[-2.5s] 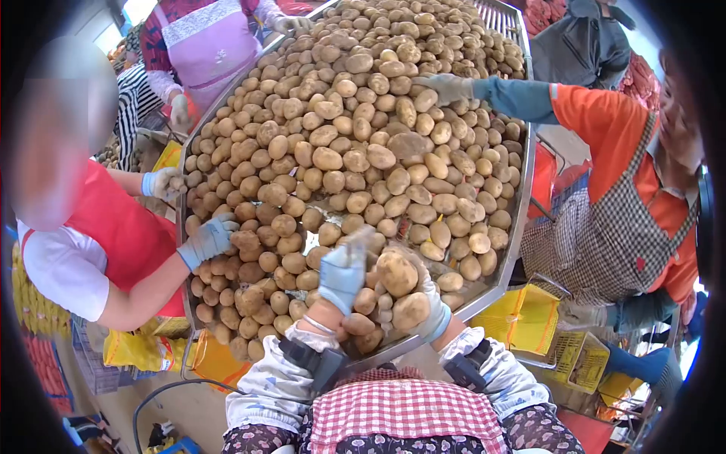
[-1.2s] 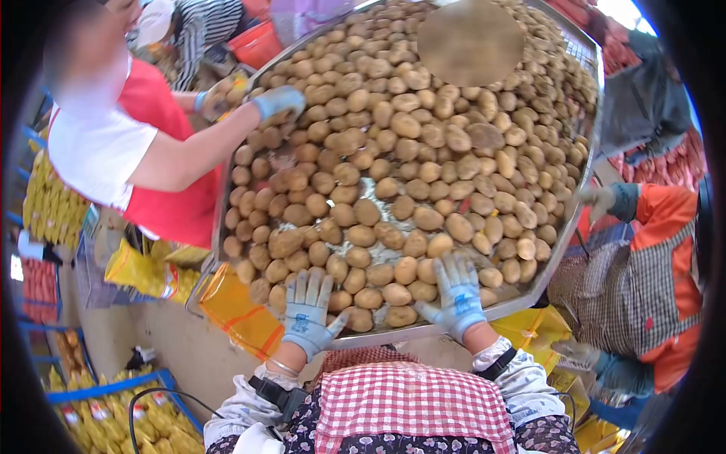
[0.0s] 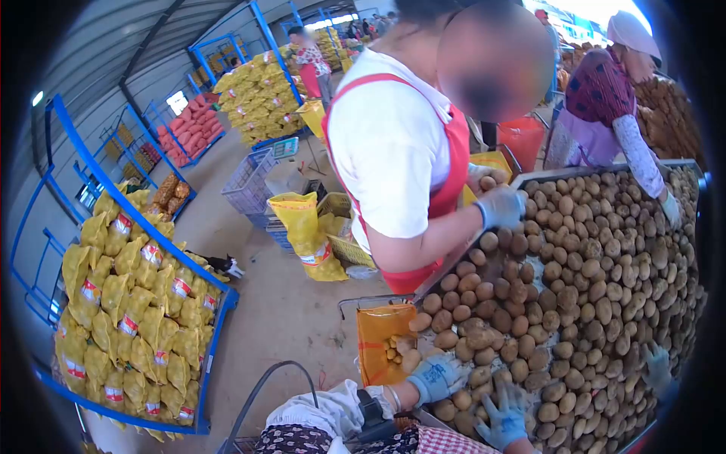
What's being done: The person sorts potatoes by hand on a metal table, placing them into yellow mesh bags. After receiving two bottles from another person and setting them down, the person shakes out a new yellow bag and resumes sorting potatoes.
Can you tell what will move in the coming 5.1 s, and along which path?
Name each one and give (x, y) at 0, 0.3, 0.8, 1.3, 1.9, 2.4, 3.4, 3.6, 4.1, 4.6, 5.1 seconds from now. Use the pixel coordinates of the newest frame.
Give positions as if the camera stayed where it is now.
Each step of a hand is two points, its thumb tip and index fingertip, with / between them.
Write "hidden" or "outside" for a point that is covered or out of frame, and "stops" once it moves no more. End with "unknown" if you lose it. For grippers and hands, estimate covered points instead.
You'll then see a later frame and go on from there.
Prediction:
handful of potatoes: hidden hidden hidden hidden hidden hidden (587, 360) (588, 365) (581, 371) (577, 377) (576, 380)
left hand: (463, 387)/(471, 366) (470, 377)/(481, 347) (514, 400)/(530, 383) (509, 398)/(527, 372) (534, 320)/(542, 298) (554, 302)/(564, 284) (562, 288)/(562, 280) (555, 263)/(551, 258) (535, 274)/(542, 268) (573, 318)/(585, 303) (578, 283)/(592, 265)
right hand: (477, 420)/(484, 397) (519, 387)/(532, 368) (545, 371)/(556, 354) (558, 332)/(573, 310) (576, 318)/(577, 306) (571, 324)/(576, 314) (596, 346)/(592, 343) (601, 353)/(588, 353) (599, 358)/(585, 357) (605, 367)/(582, 350) (604, 377)/(585, 358)

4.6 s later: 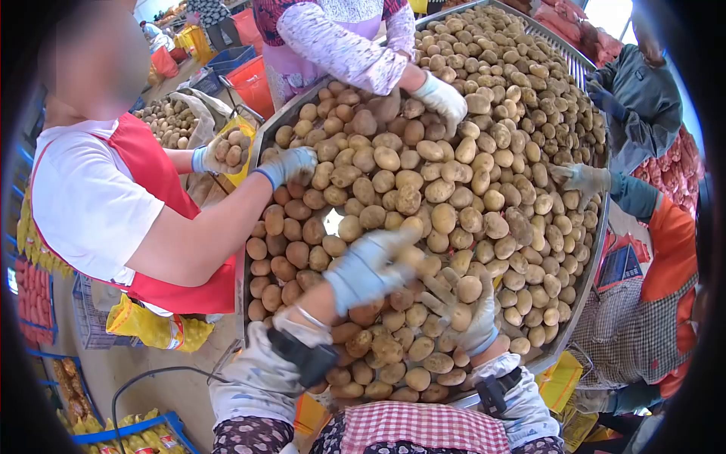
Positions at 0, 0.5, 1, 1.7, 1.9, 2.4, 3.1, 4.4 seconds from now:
handful of potatoes: (463, 302) (462, 309) (475, 328) (493, 340) (508, 337) (556, 335) (616, 292) hidden
left hand: (401, 265)/(406, 236) (388, 201)/(394, 170) (378, 188)/(381, 172) (459, 258)/(456, 229) (510, 342)/(531, 323) (578, 317)/(570, 295) (422, 353)/(404, 329) (360, 403)/(338, 371)
right hand: (490, 270)/(446, 271) (497, 283)/(455, 278) (505, 306)/(466, 298) (525, 326)/(493, 315) (526, 320)/(495, 310) (559, 314)/(540, 310) (628, 289)/(623, 285) (421, 401)/(415, 383)

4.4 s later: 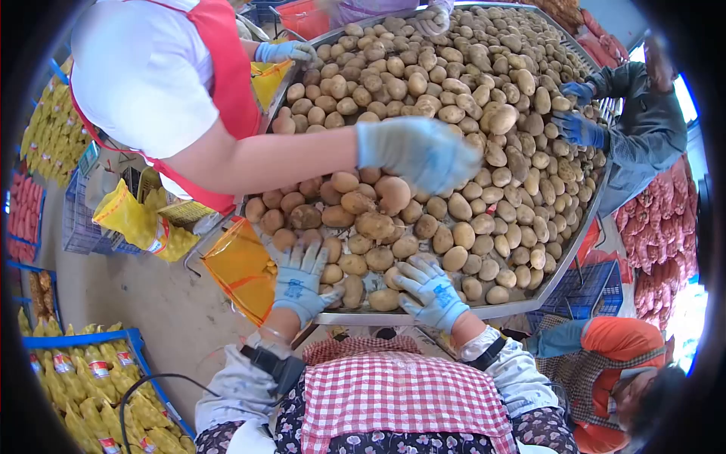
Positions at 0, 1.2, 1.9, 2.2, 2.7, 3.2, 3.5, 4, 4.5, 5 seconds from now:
handful of potatoes: hidden hidden hidden hidden (527, 247) (540, 250) (565, 266) (606, 250) hidden hidden
left hand: (340, 292)/(327, 247) (397, 263)/(401, 226) (447, 203)/(454, 183) (454, 194)/(449, 182) (483, 198)/(484, 178) (541, 236)/(546, 219) (568, 270)/(579, 241) (503, 247)/(511, 215) (439, 234)/(447, 200) (451, 306)/(461, 273)
right hand: (406, 300)/(403, 274) (442, 246)/(423, 241) (474, 216)/(484, 199) (480, 214)/(489, 199) (553, 239)/(528, 224) (562, 247)/(543, 231) (576, 267)/(561, 246) (616, 263)/(604, 244) (542, 299)/(539, 297) (541, 286)/(546, 281)

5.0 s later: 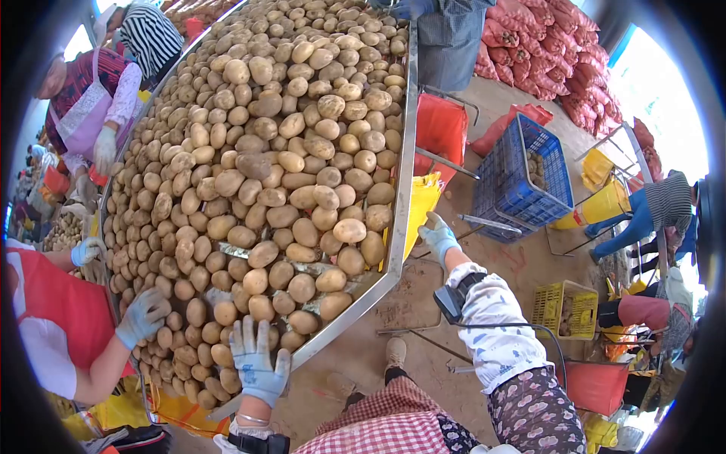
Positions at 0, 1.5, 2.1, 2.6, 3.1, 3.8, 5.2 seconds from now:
yellow mesh potato bag: (422, 207) (406, 235) (418, 241) (418, 238) (453, 230) (553, 321) (512, 294)
left hand: (284, 354)/(263, 322) (273, 346)/(256, 326) (439, 286)/(426, 262) (421, 298)/(417, 300) (425, 329)/(425, 302) (464, 290)/(470, 290) (488, 326)/(485, 303)
right hand: (419, 230)/(427, 216) (427, 249)/(429, 246) (429, 250)/(427, 255) (449, 246)/(459, 228) (483, 231)/(475, 227) (632, 304)/(627, 303) (510, 292)/(502, 294)

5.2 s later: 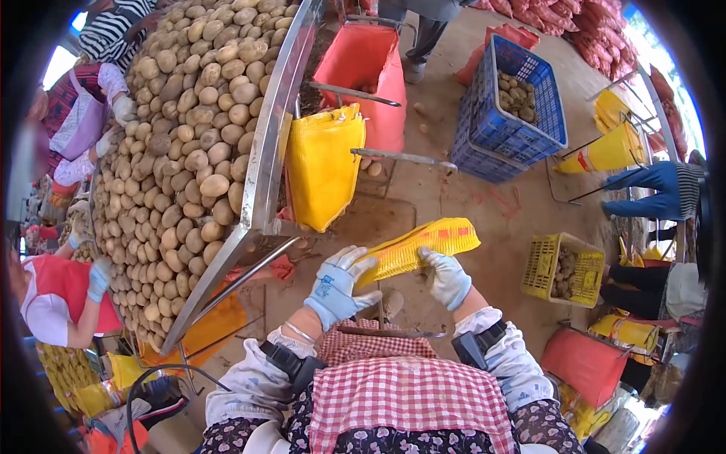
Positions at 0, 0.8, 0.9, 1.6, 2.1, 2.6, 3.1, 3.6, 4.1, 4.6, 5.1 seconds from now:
yellow mesh potato bag: (414, 250) (405, 243) (405, 240) (395, 218) (393, 205) (386, 216) (385, 228) (383, 239) (386, 246) (386, 251) (388, 232)
left hand: (375, 288)/(371, 258) (383, 235)/(385, 231) (377, 227)/(378, 222) (347, 180)/(354, 176) (347, 189)/(354, 182) (334, 213)/(345, 194) (370, 334)/(377, 283) (364, 320)/(359, 282) (346, 308)/(345, 286) (352, 297)/(353, 292) (351, 303)/(360, 281)
right hand: (422, 245)/(414, 247) (420, 239)/(428, 206) (431, 228)/(435, 213) (430, 210)/(431, 211) (436, 187)/(442, 198) (433, 233)/(432, 214) (408, 278)/(409, 266) (411, 321)/(404, 278) (419, 305)/(420, 284) (424, 306)/(426, 295) (428, 301)/(417, 283)

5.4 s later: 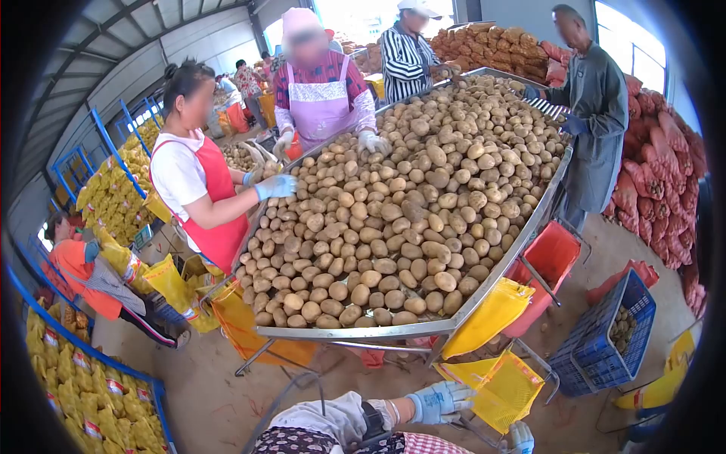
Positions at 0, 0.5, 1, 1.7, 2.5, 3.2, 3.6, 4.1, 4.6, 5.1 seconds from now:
small brown potato: hidden hidden hidden hidden hidden hidden (374, 254) (369, 228) (373, 224) (363, 239)
left hand: (452, 414)/(472, 400) (305, 310)/(292, 279) (281, 306)/(272, 281) (306, 295)/(298, 270) (309, 275)/(310, 259) (290, 249)/(290, 240) (295, 255)/(296, 250) (301, 257)/(304, 242) (320, 235)/(319, 222) (303, 213)/(295, 209)
right hand: (502, 439)/(512, 424) (396, 343)/(412, 317) (357, 315)/(360, 282) (353, 256)/(360, 243) (359, 306)/(366, 296) (352, 269)/(362, 259) (360, 257)/(374, 257) (356, 235)/(369, 223) (358, 232)/(373, 221) (361, 231)/(369, 233)

